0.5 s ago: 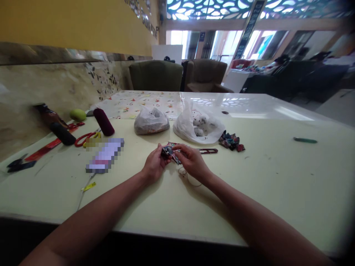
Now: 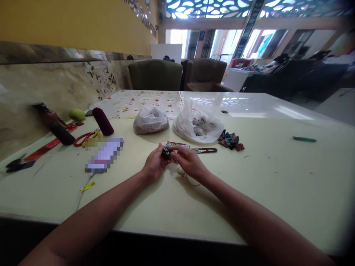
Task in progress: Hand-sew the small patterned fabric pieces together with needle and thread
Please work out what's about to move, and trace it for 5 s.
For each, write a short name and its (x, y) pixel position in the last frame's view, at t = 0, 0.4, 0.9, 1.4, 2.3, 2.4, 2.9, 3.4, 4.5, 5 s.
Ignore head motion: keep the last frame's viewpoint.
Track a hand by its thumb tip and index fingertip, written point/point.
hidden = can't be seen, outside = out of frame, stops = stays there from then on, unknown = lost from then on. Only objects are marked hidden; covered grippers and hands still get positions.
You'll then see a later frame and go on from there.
small folded patterned fabric piece: (166, 152) (165, 151) (163, 152) (165, 151) (167, 152) (168, 154) (170, 151) (170, 152) (159, 145) (160, 146)
left hand: (162, 144)/(171, 146) (159, 143)/(166, 144) (159, 143)/(165, 147) (161, 142)/(166, 146) (166, 143)/(170, 148) (168, 145)/(172, 150) (168, 146)/(172, 147) (168, 147)/(172, 146) (158, 140)/(158, 142) (159, 139)/(160, 144)
right hand: (172, 154)/(169, 153) (182, 146)/(181, 144) (192, 138)/(189, 136) (171, 155)/(167, 151) (170, 158)/(168, 161) (170, 160)/(170, 166) (171, 157)/(167, 155) (172, 159)/(171, 162) (169, 120)/(163, 119) (154, 123)/(152, 124)

